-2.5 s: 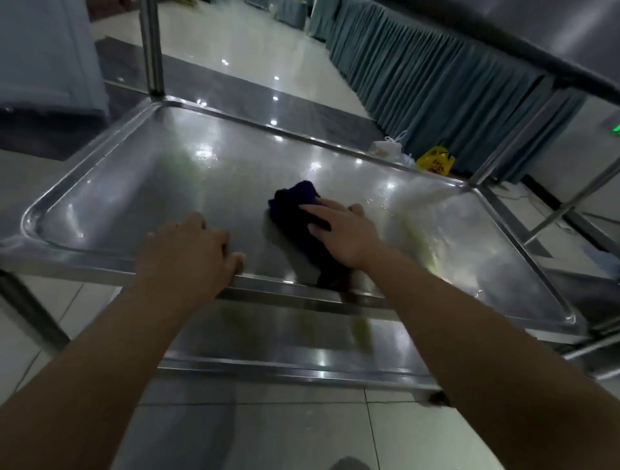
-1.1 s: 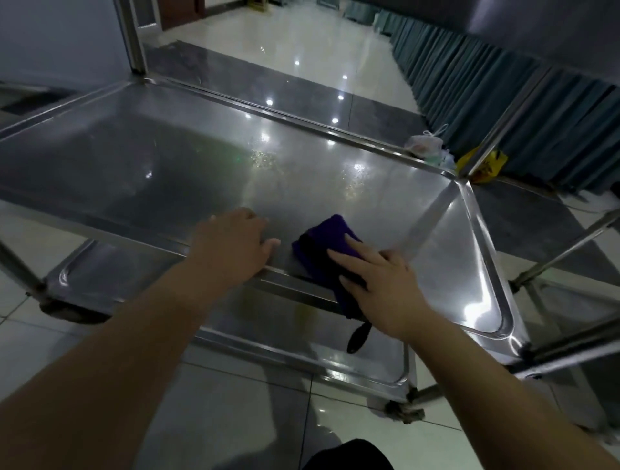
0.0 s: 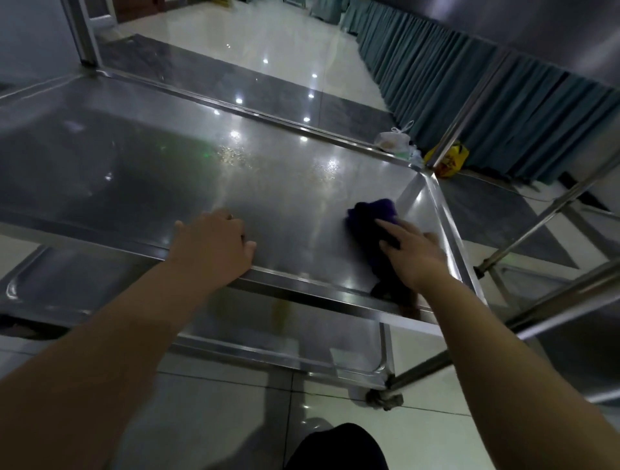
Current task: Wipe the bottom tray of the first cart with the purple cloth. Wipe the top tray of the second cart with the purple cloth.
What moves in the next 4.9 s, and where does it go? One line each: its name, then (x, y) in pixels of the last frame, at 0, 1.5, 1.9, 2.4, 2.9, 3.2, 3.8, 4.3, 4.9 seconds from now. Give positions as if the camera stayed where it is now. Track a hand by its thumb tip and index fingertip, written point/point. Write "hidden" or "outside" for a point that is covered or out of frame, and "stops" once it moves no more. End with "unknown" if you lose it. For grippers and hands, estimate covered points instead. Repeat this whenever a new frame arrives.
purple cloth: (376, 233) (383, 221) (403, 215) (410, 249) (390, 272) (386, 317) hidden hidden hidden
left hand: (252, 240)/(237, 238) (320, 257)/(312, 251) (322, 256)/(315, 247) (320, 259)/(317, 246) (316, 272)/(314, 250) (322, 289)/(319, 274) unknown
right hand: (384, 240)/(378, 217) (380, 229)/(381, 208) (398, 222)/(402, 202) (407, 260)/(411, 237) (394, 293)/(397, 269) (402, 322)/(387, 301) unknown

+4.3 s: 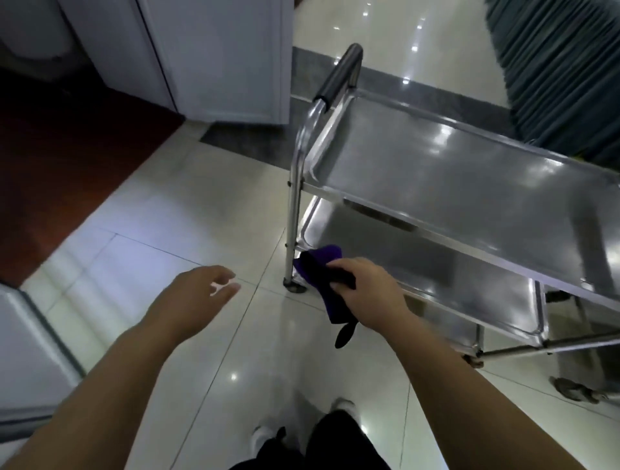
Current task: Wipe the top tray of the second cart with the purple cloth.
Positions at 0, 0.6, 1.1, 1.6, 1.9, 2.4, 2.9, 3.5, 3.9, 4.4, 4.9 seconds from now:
purple cloth: (324, 275) (200, 157) (195, 94) (236, 66) (273, 57) (329, 34) (377, 37) (445, 72) (473, 100) (476, 138) (495, 194)
left hand: (239, 282)/(237, 276) (122, 147)/(124, 147) (125, 72)/(129, 76) (189, 31)/(193, 36) (237, 22)/(240, 27) (304, 12)/(304, 16) (371, 16)/(373, 21) (456, 47)/(457, 53) (501, 84)/(501, 92) (517, 137)/(517, 146) (542, 200)/(568, 210)
right hand: (332, 282)/(324, 261) (207, 162)/(202, 146) (198, 96)/(199, 85) (237, 68)/(243, 62) (273, 58)/(278, 54) (327, 35)/(333, 32) (375, 39)/(383, 34) (441, 73)/(448, 71) (470, 98)/(476, 102) (474, 135)/(477, 143) (492, 190)/(497, 197)

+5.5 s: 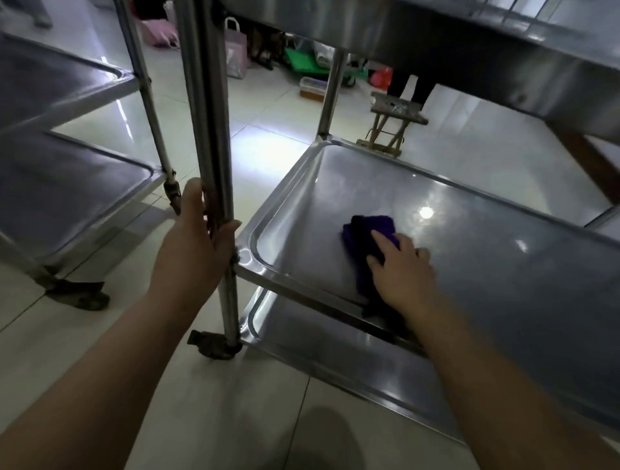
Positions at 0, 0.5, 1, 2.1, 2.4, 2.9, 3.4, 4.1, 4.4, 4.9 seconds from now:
purple cloth: (368, 248) (298, 226) (320, 241) (436, 254) (381, 268) (425, 300) (452, 312) (550, 347) (535, 342) (546, 295)
left hand: (233, 221)/(214, 186) (237, 221)/(215, 182) (234, 220)/(211, 183) (322, 265)/(314, 269) (317, 267)/(310, 274) (384, 288)/(375, 296) (395, 300)/(384, 305) (397, 304)/(390, 294) (428, 316)/(416, 316) (479, 336)/(455, 335)
right hand: (371, 255)/(377, 228) (310, 232)/(300, 210) (331, 250)/(320, 226) (444, 261)/(444, 239) (391, 287)/(383, 260) (440, 321)/(427, 291) (463, 337)/(454, 304) (557, 363)/(566, 335) (535, 357)/(548, 331) (545, 300)/(553, 278)

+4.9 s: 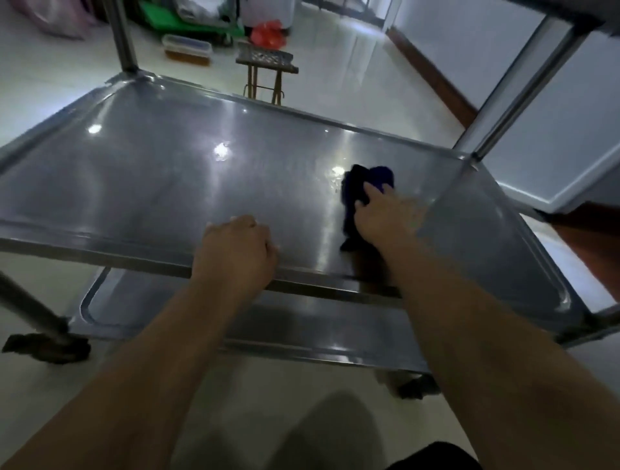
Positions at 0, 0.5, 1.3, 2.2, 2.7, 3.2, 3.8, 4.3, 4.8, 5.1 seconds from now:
purple cloth: (362, 197) (350, 169) (388, 221) (413, 258) (465, 278) (497, 258) (490, 220) (413, 213) (444, 237) (437, 262)
left hand: (275, 241)/(261, 248) (275, 252)/(258, 232) (349, 252)/(339, 245) (348, 253)/(332, 246) (403, 264)/(391, 265) (414, 267)/(391, 271) (417, 267)/(396, 272) (412, 275)/(396, 271) (396, 289)/(371, 284) (390, 295)/(372, 291)
right hand: (359, 200)/(368, 179) (348, 176)/(348, 157) (402, 229)/(391, 206) (428, 274)/(416, 246) (485, 292)/(470, 264) (506, 269)/(503, 243) (496, 228)/(498, 208) (429, 221)/(419, 200) (456, 248)/(452, 222) (457, 274)/(446, 248)

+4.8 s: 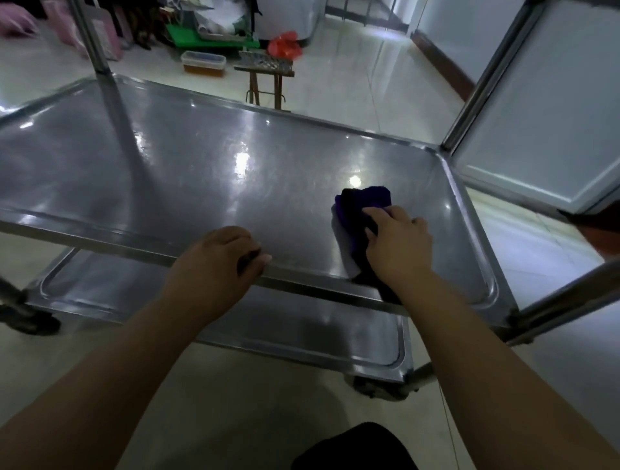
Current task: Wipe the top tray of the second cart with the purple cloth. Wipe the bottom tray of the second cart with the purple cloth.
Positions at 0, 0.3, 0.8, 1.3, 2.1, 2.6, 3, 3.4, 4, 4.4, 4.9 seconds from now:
purple cloth: (359, 216) (333, 237) (137, 301) (107, 309) (40, 287) (45, 271) (108, 245) (147, 260) (174, 270) (164, 263) (155, 263)
left hand: (267, 258)/(256, 255) (262, 264)/(257, 263) (81, 338)/(92, 331) (28, 311)/(38, 300) outside outside outside outside (82, 304)/(92, 296) (91, 302)/(85, 301) (93, 311)/(72, 317)
right hand: (370, 227)/(369, 201) (351, 250)/(343, 223) (159, 332)/(153, 297) (116, 319)/(112, 300) (39, 305)/(35, 283) (44, 293)/(34, 268) (99, 256)/(108, 237) (144, 268)/(152, 249) (172, 279)/(181, 260) (167, 272)/(170, 254) (161, 273)/(161, 255)

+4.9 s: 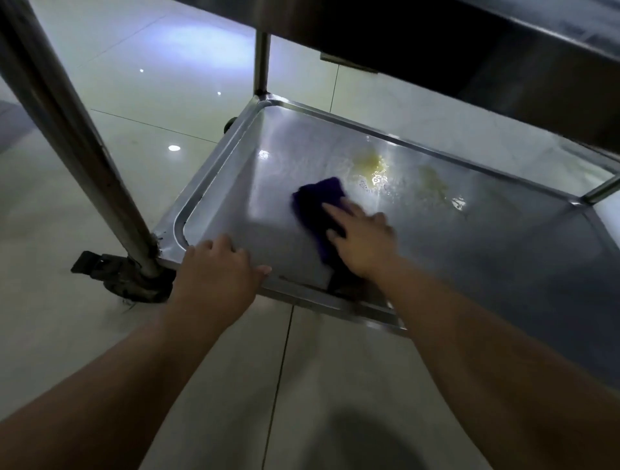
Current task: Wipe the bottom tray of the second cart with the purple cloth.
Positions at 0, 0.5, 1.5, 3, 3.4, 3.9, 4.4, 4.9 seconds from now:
purple cloth: (321, 212) (381, 270) (392, 246) (498, 298) (467, 256) (497, 275) (545, 317) (598, 325)
left hand: (255, 277)/(227, 283) (316, 283)/(295, 266) (370, 296)/(353, 289) (441, 312)/(430, 296) (437, 312)/(428, 294) (439, 315)/(429, 299) (495, 331)/(474, 315) (504, 331)/(476, 319)
right hand: (332, 228)/(327, 201) (399, 286)/(386, 258) (400, 263)/(393, 233) (514, 317)/(507, 286) (471, 273)/(469, 243) (513, 291)/(508, 262) (559, 338)/(553, 308) (606, 341)/(609, 313)

